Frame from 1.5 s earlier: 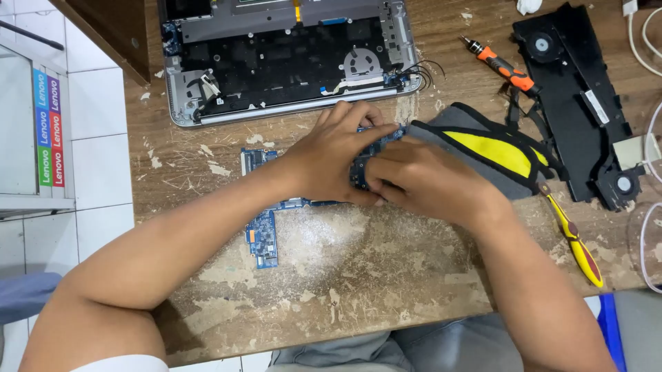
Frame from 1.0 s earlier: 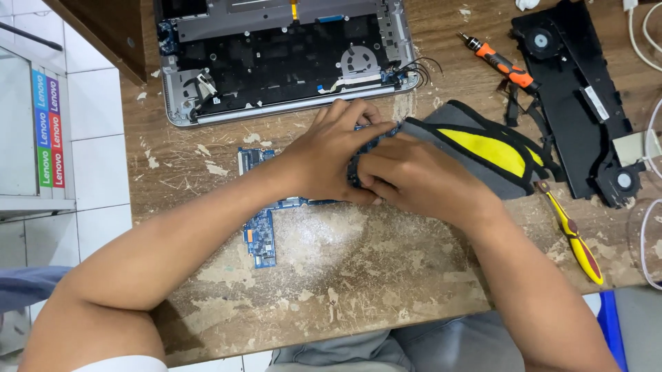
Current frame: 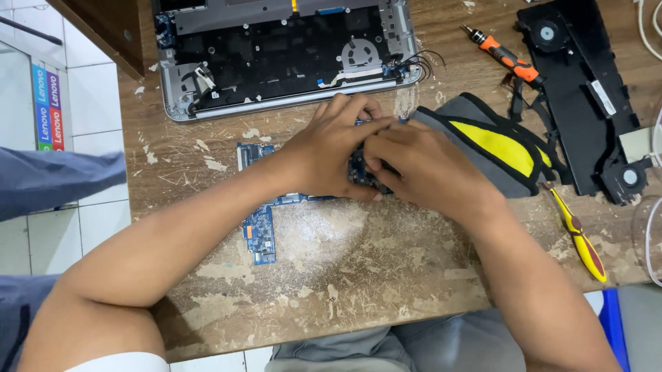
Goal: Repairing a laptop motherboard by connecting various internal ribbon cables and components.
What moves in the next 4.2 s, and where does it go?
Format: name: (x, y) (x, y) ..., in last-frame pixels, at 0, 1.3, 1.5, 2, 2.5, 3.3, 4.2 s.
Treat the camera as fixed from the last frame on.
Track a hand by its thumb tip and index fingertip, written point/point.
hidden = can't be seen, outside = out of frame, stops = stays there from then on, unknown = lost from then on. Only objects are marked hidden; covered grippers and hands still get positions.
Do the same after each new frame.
left hand: (373, 200)/(392, 127) (372, 202)/(378, 154) (375, 205)/(388, 138) (374, 204)/(383, 143) (373, 205)/(377, 149) (372, 204)/(387, 130) (370, 204)/(378, 145)

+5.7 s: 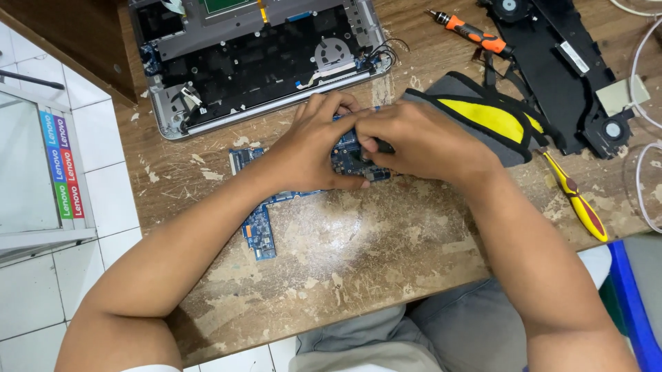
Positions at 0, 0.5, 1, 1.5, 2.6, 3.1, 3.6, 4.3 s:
gray and yellow cloth with black trim: (468, 119) (453, 123) (472, 118) (467, 119) (470, 118) (477, 116) (453, 121) (482, 113)
right hand: (378, 157)/(374, 153) (363, 161)/(362, 159) (384, 161)/(385, 155) (378, 167)/(379, 164) (379, 153)/(379, 153) (387, 152)/(389, 151) (360, 160)/(363, 160) (395, 163)/(394, 156)

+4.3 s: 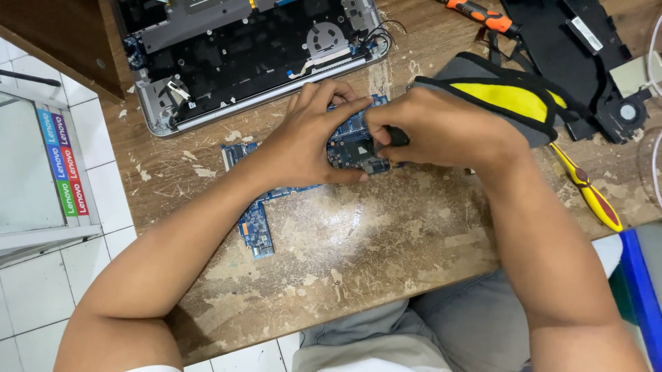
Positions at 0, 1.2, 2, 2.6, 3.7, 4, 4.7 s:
gray and yellow cloth with black trim: (485, 99) (459, 110) (453, 110) (463, 105) (472, 103) (463, 106) (475, 104)
left hand: (362, 182)/(368, 106) (357, 182)/(357, 132) (361, 182)/(367, 116) (360, 181)/(369, 108) stops
right hand: (393, 155)/(392, 147) (361, 144)/(359, 139) (360, 155)/(355, 153) (375, 153)/(362, 146) (385, 152)/(377, 144) (374, 153)/(363, 151) (388, 155)/(380, 152)

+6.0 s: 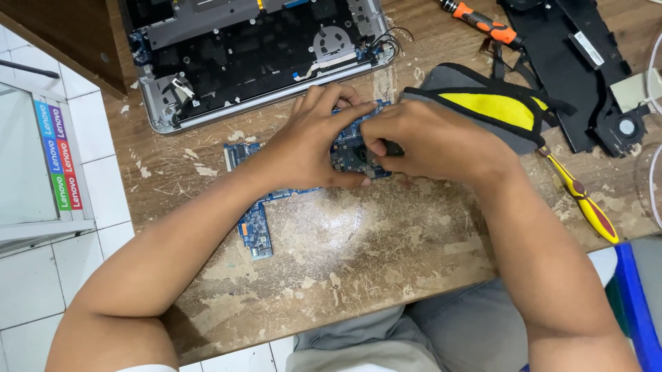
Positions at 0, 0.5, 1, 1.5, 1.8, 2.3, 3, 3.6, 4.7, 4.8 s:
gray and yellow cloth with black trim: (473, 110) (470, 112) (465, 113) (464, 114) (455, 117) (465, 117) (467, 116) (469, 116) (459, 118) (459, 118)
right hand: (391, 164)/(390, 158) (387, 165)/(381, 161) (381, 163)/(378, 160) (380, 164)/(378, 160) (366, 164)/(366, 161) (371, 158)/(371, 156) (370, 152)/(369, 151) (373, 152)/(372, 153) (363, 161)/(362, 160) (365, 162)/(365, 160)

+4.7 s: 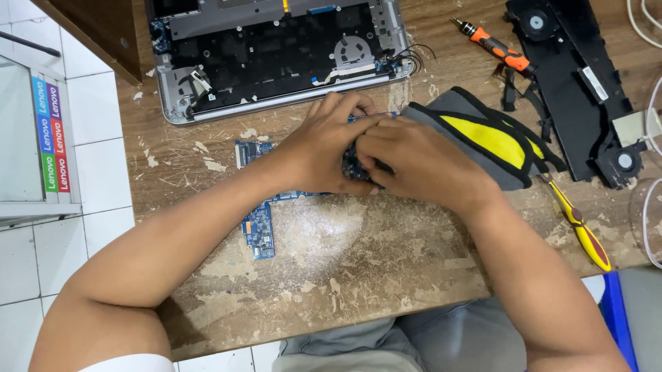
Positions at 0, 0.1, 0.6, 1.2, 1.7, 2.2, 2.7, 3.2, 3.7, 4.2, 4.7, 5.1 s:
gray and yellow cloth with black trim: (472, 137) (472, 138) (470, 137) (478, 134) (483, 134) (485, 134) (486, 135) (472, 136) (470, 136) (476, 135) (487, 135) (486, 135)
right hand: (373, 170)/(373, 169) (375, 172)/(376, 169) (378, 177)/(376, 173) (387, 177)/(384, 174) (392, 176)/(388, 174) (392, 175)/(388, 172) (393, 170)/(389, 169) (375, 172)/(373, 171) (371, 167)/(370, 165) (380, 168)/(379, 166) (388, 168)/(385, 167) (387, 166)/(383, 167)

